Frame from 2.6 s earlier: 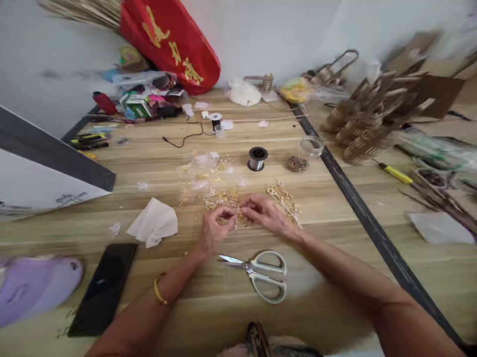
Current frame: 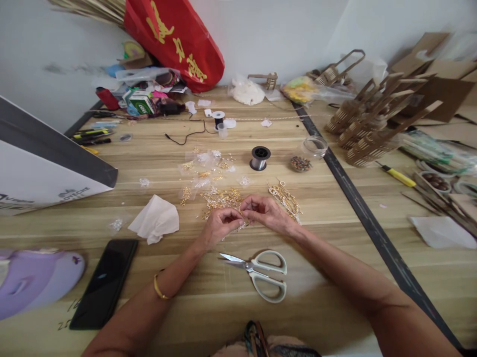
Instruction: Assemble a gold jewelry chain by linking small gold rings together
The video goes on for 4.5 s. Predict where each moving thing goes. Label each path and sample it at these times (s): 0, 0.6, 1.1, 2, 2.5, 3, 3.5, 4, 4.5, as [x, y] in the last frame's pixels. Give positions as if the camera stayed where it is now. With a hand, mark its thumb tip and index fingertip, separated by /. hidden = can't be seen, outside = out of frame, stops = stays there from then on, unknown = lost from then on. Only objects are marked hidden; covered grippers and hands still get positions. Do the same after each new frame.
left hand: [246, 222]/[244, 223] [240, 214]/[239, 214] [241, 216]/[240, 216] [239, 214]/[239, 214] [240, 216]/[243, 215] [239, 215]/[239, 218] [241, 219]/[240, 220] [240, 220]/[242, 223] [239, 216]/[243, 217]

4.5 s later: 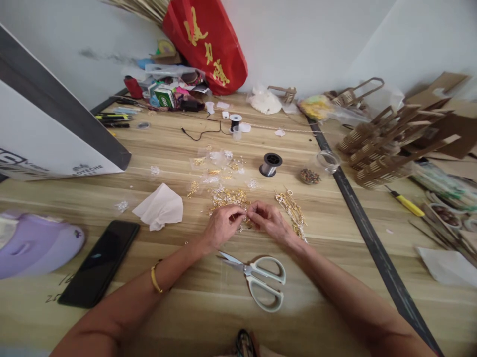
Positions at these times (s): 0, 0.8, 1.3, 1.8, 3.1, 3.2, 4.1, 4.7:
right hand: [246, 214]/[248, 218] [248, 220]/[250, 225] [250, 224]/[252, 227] [252, 226]/[254, 229] [252, 220]/[247, 219] [252, 218]/[248, 217] [250, 218]/[247, 219] [250, 217]/[250, 222]

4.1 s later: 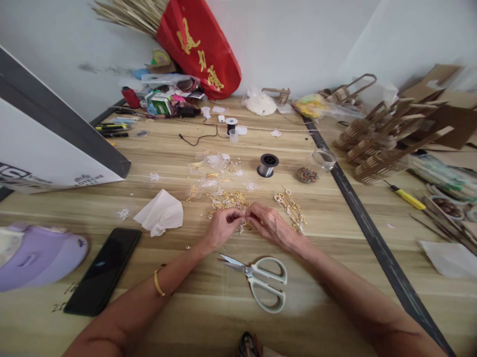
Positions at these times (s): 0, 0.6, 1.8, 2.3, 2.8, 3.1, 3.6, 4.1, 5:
left hand: [246, 220]/[246, 221] [244, 220]/[245, 218] [246, 220]/[246, 224] [244, 217]/[243, 221] [239, 216]/[241, 220] [240, 216]/[241, 220] [237, 217]/[238, 221] [239, 212]/[239, 217] [251, 224]/[246, 221]

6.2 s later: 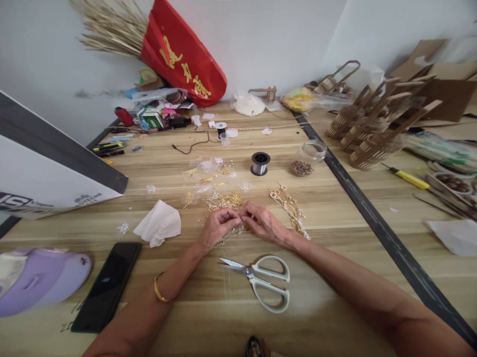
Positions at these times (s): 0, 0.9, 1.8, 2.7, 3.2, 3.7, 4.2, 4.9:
left hand: [244, 221]/[241, 223] [240, 219]/[236, 221] [241, 219]/[238, 220] [239, 219]/[242, 221] [238, 216]/[237, 217] [237, 213]/[233, 213] stops

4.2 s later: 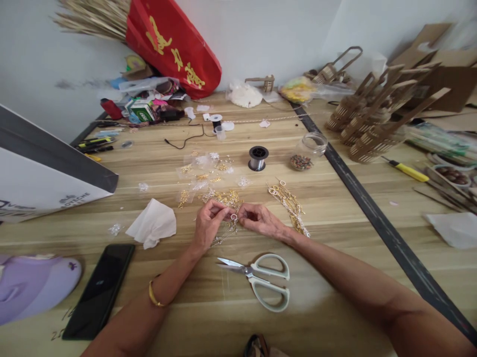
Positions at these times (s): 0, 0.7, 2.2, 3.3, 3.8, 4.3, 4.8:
left hand: [232, 209]/[226, 210] [233, 210]/[228, 211] [234, 212]/[229, 213] [227, 206]/[230, 202] [227, 208]/[224, 205] [235, 215]/[239, 211] [233, 214]/[235, 213]
right hand: [242, 223]/[243, 224] [241, 222]/[243, 225] [242, 223]/[244, 229] [239, 215]/[243, 223] [243, 209]/[245, 215] [241, 214]/[244, 219] [240, 215]/[245, 223]

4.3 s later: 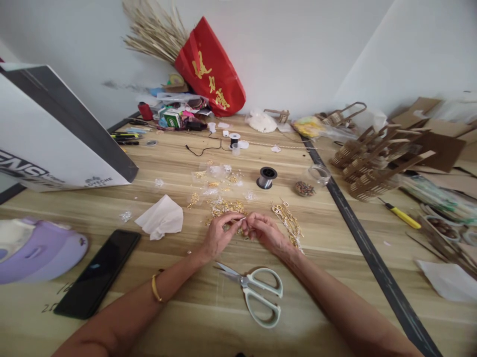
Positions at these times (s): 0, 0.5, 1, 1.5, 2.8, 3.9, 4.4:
right hand: [249, 222]/[250, 228] [248, 222]/[250, 231] [246, 225]/[241, 221] [243, 232]/[241, 224] [245, 228]/[242, 226] [249, 225]/[245, 228] [250, 224]/[244, 224]

